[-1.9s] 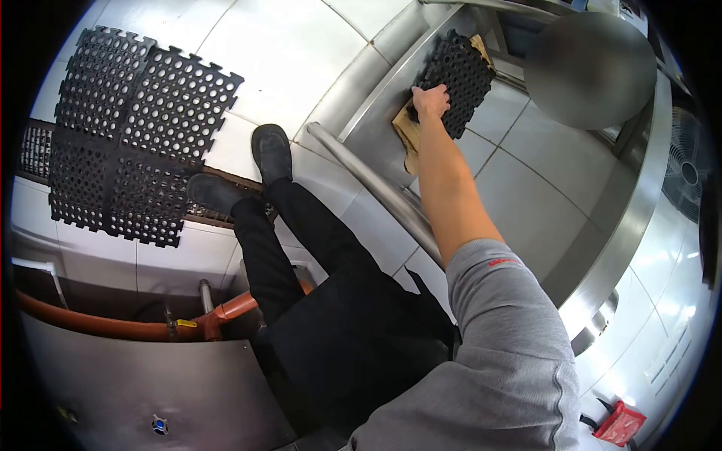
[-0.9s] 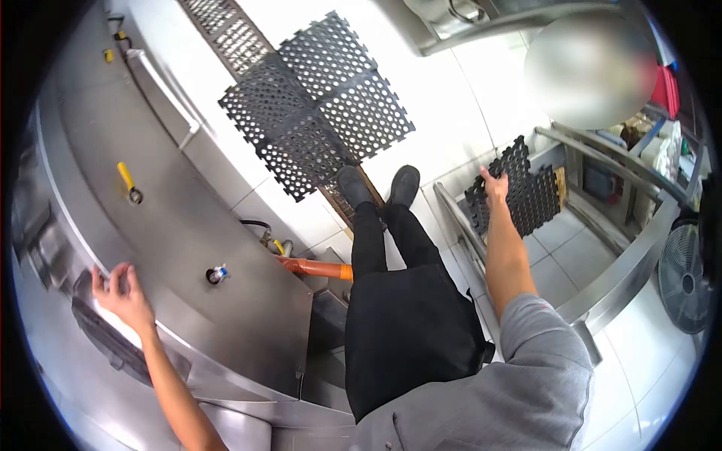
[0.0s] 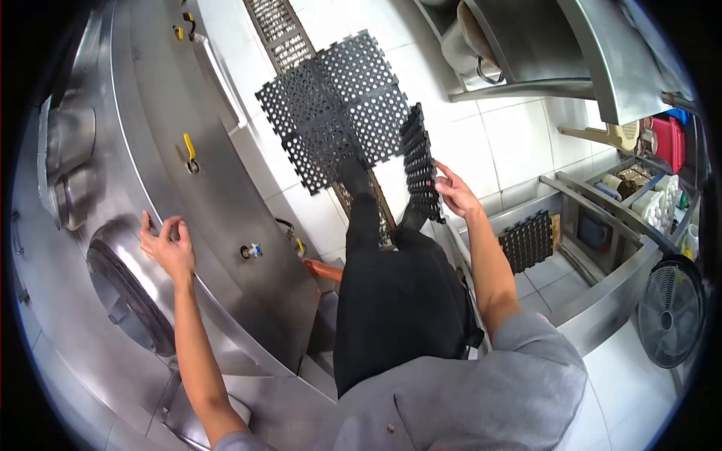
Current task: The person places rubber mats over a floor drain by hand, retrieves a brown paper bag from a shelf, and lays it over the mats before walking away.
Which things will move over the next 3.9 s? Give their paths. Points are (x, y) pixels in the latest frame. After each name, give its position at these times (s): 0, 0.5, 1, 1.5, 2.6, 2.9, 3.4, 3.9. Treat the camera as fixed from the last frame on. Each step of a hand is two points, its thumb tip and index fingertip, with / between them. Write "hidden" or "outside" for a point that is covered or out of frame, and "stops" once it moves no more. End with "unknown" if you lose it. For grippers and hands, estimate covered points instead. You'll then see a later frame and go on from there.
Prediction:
black perforated rubber mat tile: (420, 163) (405, 182) (346, 205) stops
left hand: (180, 224)/(178, 219) (178, 220)/(173, 216) (171, 232)/(164, 221) (176, 218)/(173, 222) (130, 241)/(125, 238) (159, 226)/(158, 235) (164, 238)/(163, 228) (183, 225)/(172, 215)
right hand: (434, 186)/(432, 164) (399, 223)/(403, 191) (366, 237)/(347, 222) (368, 230)/(359, 225) (367, 225)/(358, 221) (367, 226)/(361, 220) (389, 223)/(380, 212) (412, 198)/(415, 178)

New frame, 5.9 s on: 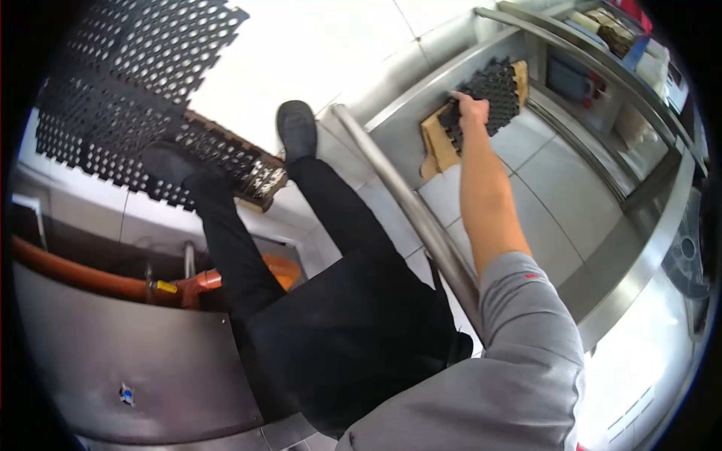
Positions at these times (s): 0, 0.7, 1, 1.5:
black perforated rubber mat tile: hidden (249, 63) (249, 80) (255, 91)

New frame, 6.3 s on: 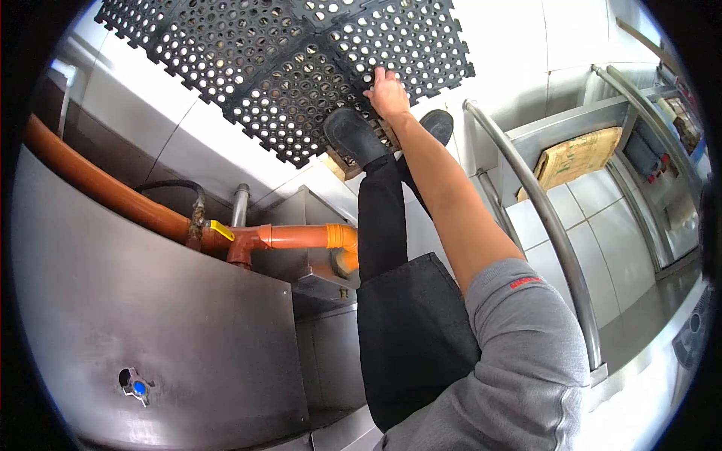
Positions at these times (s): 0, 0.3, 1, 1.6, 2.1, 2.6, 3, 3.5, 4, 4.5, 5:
right hand: (368, 93)/(380, 75) (397, 89)/(405, 64) outside (601, 17)/outside (644, 55)/(637, 29) (660, 148)/(656, 113) (533, 242)/(547, 206) (580, 288)/(594, 262) (577, 338)/(597, 313) (609, 296)/(627, 269) (580, 338)/(598, 308)

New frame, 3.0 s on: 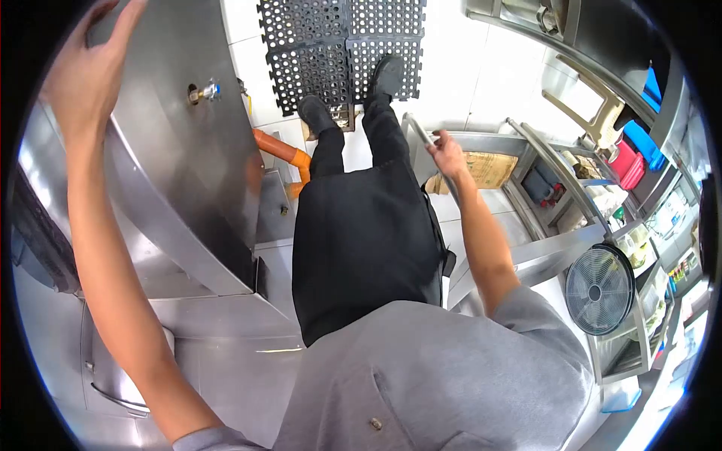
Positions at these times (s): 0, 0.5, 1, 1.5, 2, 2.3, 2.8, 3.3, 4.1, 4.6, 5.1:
right hand: (428, 142)/(436, 132) (459, 183)/(467, 173) (461, 203)/(472, 192) (473, 169)/(483, 159) (460, 191)/(470, 180) (483, 140)/(492, 129) (518, 217)/(531, 206) (504, 237)/(514, 228) (510, 238)/(515, 234) stops

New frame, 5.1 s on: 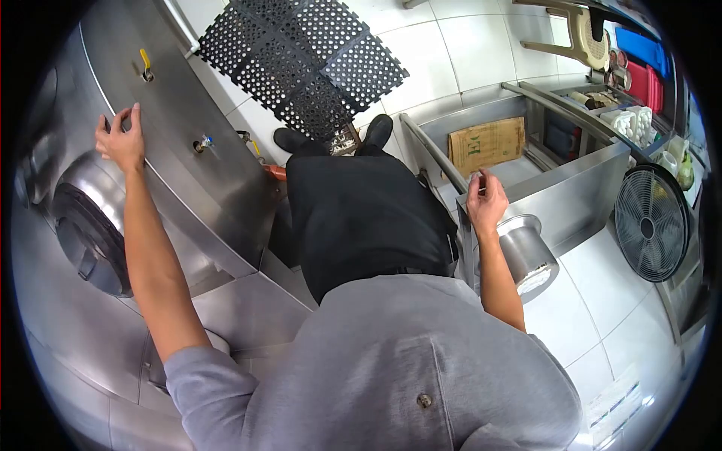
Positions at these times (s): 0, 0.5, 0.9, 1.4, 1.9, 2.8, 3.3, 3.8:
right hand: (478, 177)/(481, 170) (478, 173)/(482, 166) (477, 170)/(481, 165) (471, 170)/(477, 161) (470, 56)/(474, 38) (527, 67)/(531, 55) (507, 90)/(513, 81) (507, 76)/(513, 67)

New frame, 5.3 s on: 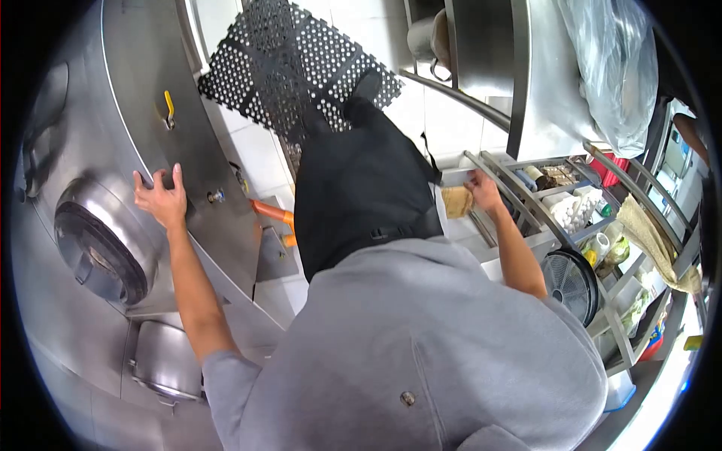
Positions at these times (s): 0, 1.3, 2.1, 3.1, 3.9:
right hand: (465, 184)/(469, 174) (453, 234)/(460, 222) (437, 265)/(449, 257) (421, 263)/(434, 256) (421, 263)/(431, 255)

